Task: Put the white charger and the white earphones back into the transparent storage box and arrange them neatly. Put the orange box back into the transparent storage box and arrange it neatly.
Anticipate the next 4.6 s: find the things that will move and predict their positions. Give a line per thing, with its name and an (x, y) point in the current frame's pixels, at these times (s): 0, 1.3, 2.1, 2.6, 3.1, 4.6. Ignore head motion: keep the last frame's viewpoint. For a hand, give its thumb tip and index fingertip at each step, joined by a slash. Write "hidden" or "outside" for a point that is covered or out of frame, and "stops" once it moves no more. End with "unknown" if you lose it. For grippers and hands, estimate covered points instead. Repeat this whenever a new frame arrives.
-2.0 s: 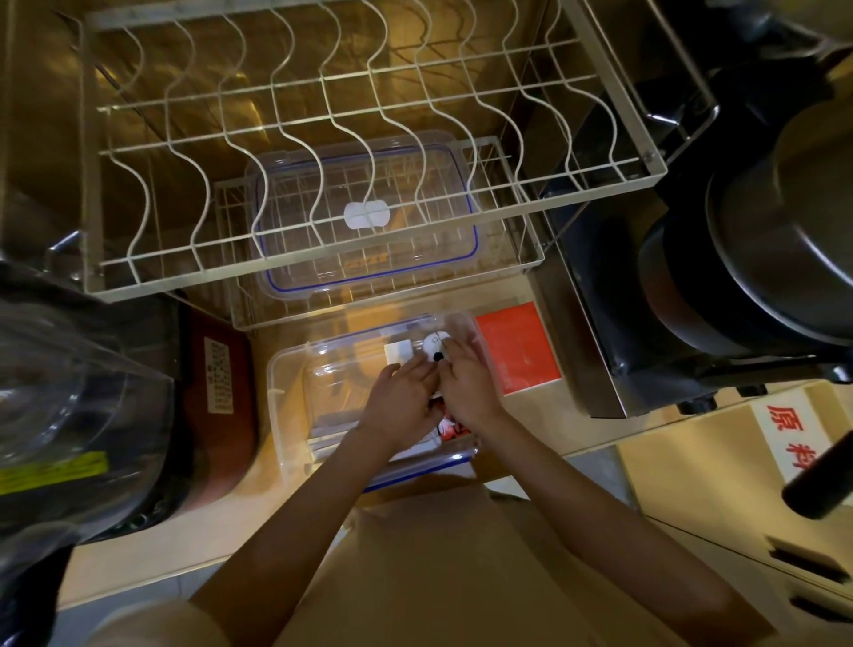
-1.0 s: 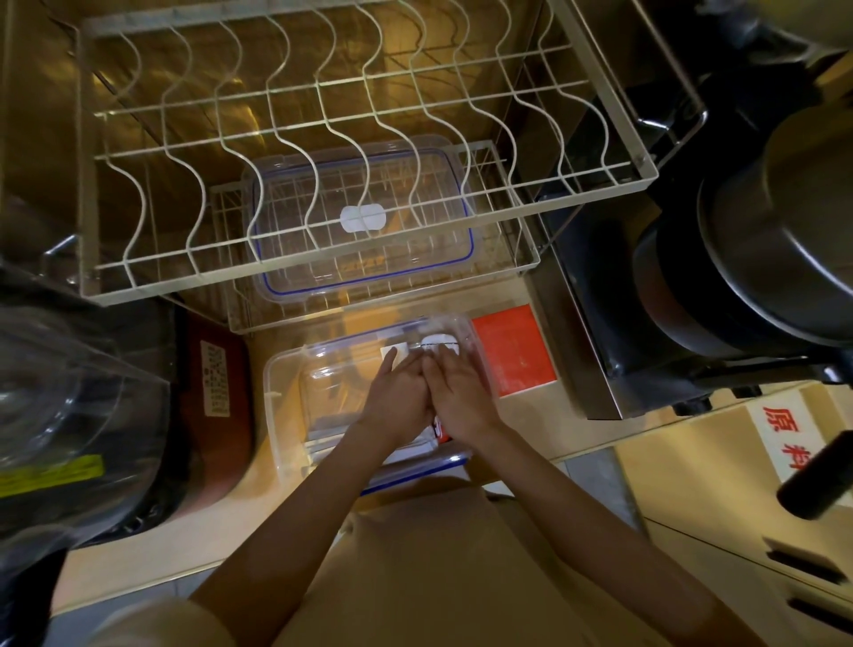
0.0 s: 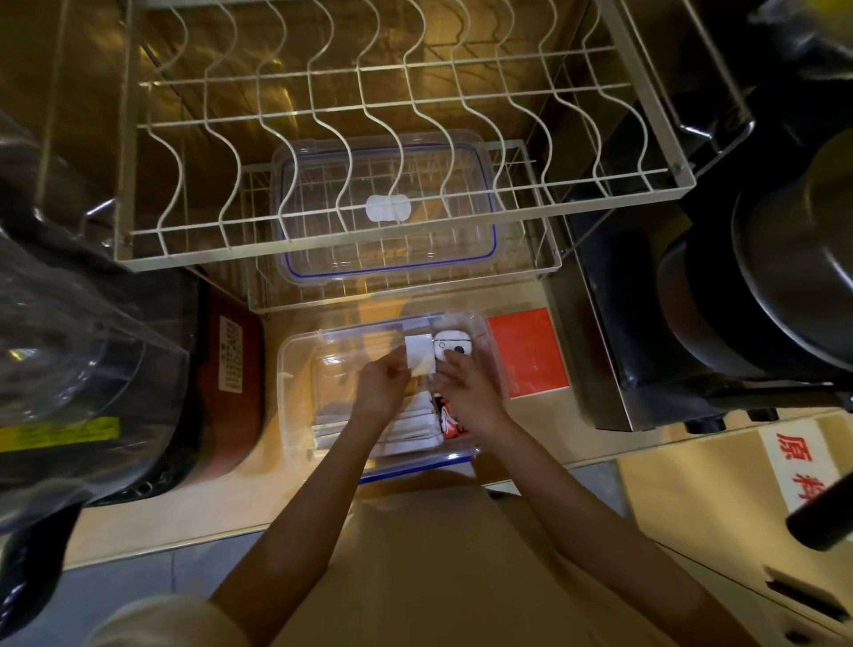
orange box: (528, 352) (537, 357) (560, 331) (410, 350) (348, 379) (349, 379)
left hand: (404, 369)/(408, 353) (542, 319)/(545, 293) (555, 309)/(558, 261) (386, 364)/(355, 326) (329, 391)/(287, 363) (349, 416)/(348, 354)
right hand: (436, 385)/(441, 354) (571, 388)/(560, 396) (586, 347)/(574, 344) (449, 342)/(451, 317) (383, 365)/(375, 350) (400, 415)/(395, 398)

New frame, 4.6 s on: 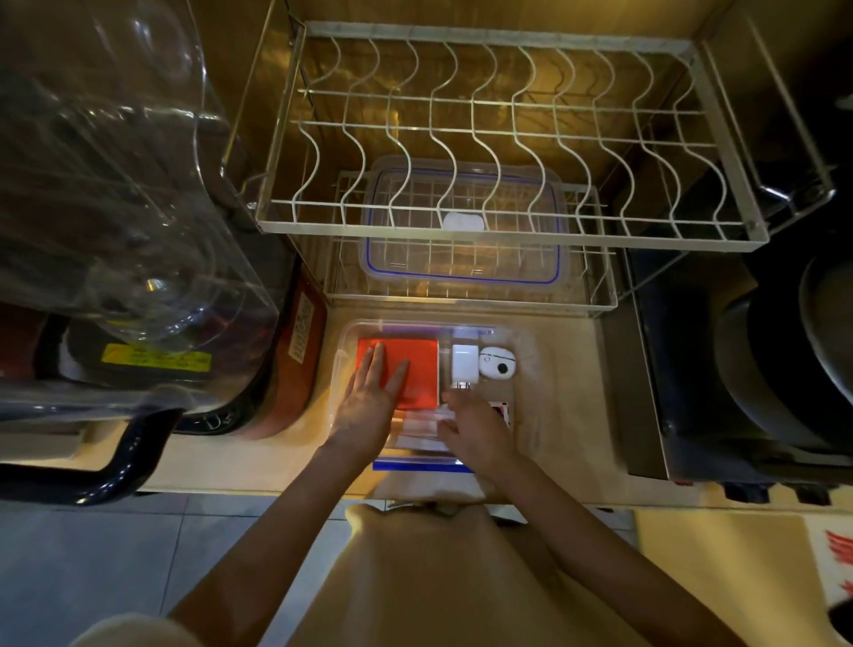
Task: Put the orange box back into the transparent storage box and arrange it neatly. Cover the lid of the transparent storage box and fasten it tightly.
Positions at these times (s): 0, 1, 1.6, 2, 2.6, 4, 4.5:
clear lid with blue seal: (462, 223) (462, 223) (462, 223) (466, 225) (455, 334) (439, 384) (441, 384)
left hand: (391, 408)/(402, 350) (419, 424)/(410, 437) (367, 239)/(365, 239) (367, 256)/(379, 262) (342, 373)/(358, 385) (359, 368)/(339, 362) (365, 367)/(342, 365)
right hand: (438, 416)/(435, 401) (468, 421)/(456, 410) (574, 253)/(566, 265) (568, 262)/(564, 276) (580, 380)/(578, 379) (532, 361)/(524, 354) (534, 366)/(530, 352)

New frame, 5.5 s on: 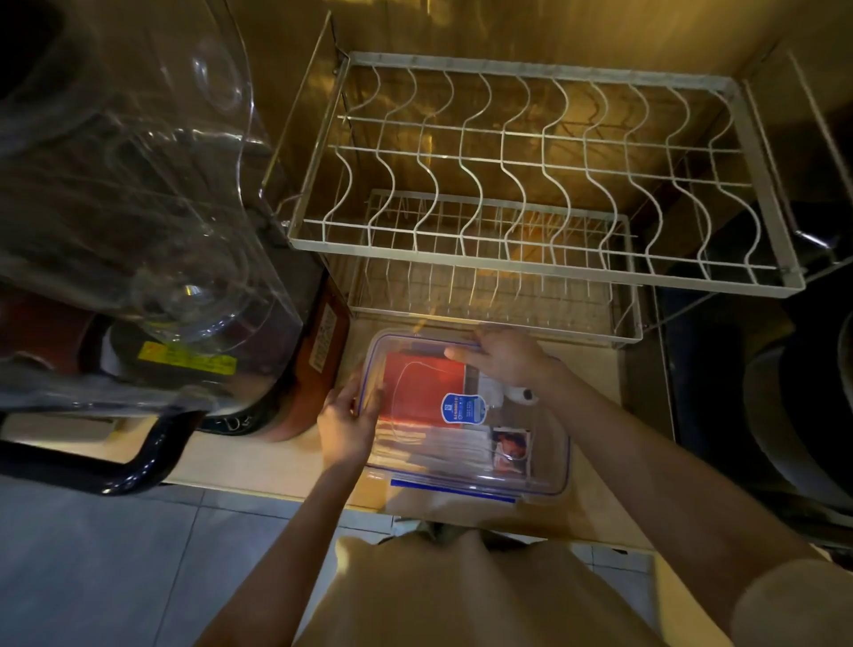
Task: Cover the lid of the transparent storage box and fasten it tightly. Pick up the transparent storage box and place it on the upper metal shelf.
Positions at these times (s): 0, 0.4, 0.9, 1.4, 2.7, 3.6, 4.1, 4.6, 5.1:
white earphone case: (522, 394) (522, 394) (522, 394) (522, 394) (522, 394) (619, 407) (778, 269) (649, 146) (608, 89)
white charger: (490, 391) (490, 391) (490, 391) (490, 391) (490, 391) (568, 404) (694, 265) (583, 145) (551, 88)
orange box: (422, 390) (422, 390) (422, 390) (422, 390) (422, 390) (457, 413) (487, 267) (439, 135) (434, 77)
clear lid with blue seal: (462, 412) (465, 419) (465, 419) (468, 414) (468, 417) (527, 425) (620, 261) (531, 119) (509, 61)
transparent storage box with blue latches: (460, 422) (460, 422) (460, 422) (460, 422) (460, 422) (524, 444) (610, 320) (526, 173) (505, 110)
left hand: (382, 385)/(359, 369) (384, 387)/(359, 369) (382, 386)/(359, 372) (386, 386)/(365, 373) (383, 384)/(367, 372) (368, 393)/(366, 352) (336, 198)/(372, 200) (366, 86)/(346, 87) (359, 7)/(335, 28)
right hand: (448, 350)/(481, 360) (452, 356)/(471, 337) (457, 350)/(470, 343) (442, 512)/(458, 447) (503, 447)/(490, 424) (691, 412)/(675, 410) outside (759, 80)/(710, 118) (680, 37)/(653, 75)

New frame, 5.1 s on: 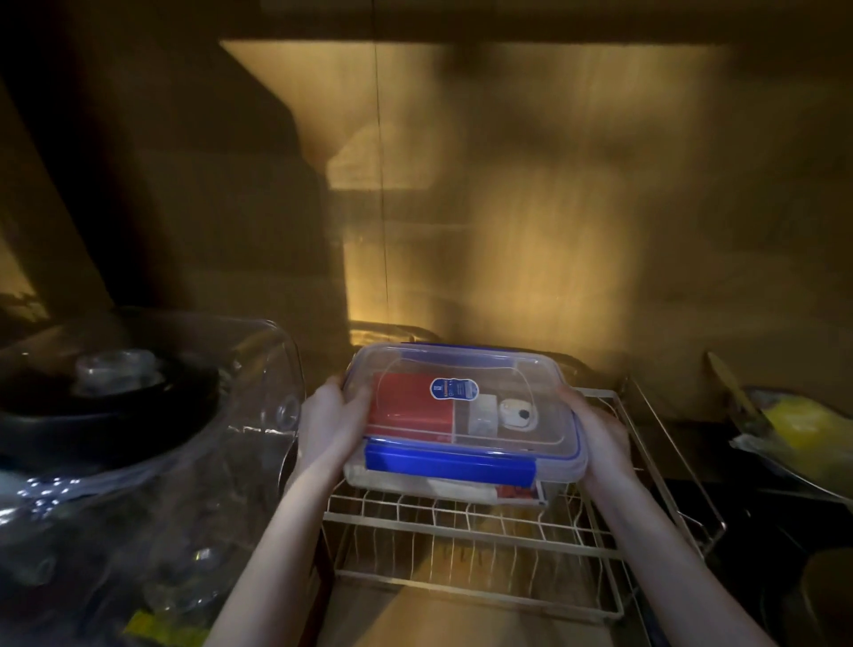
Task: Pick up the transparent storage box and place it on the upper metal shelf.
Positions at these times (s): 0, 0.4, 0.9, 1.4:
white earphone case: (518, 415) (509, 395) stops
white charger: (484, 414) (476, 393) stops
orange box: (413, 406) (414, 387) (412, 379) (416, 377)
clear lid with blue seal: (457, 399) (451, 380) (448, 371) (447, 370)
transparent storage box with blue latches: (457, 426) (451, 405) (448, 395) (447, 395)
left hand: (372, 377)/(357, 378) (393, 371)/(385, 388) (392, 362)/(375, 356) (405, 357)/(385, 355)
right hand: (552, 391)/(549, 401) (539, 373)/(536, 385) (533, 365)/(531, 382) (562, 342)/(556, 346)

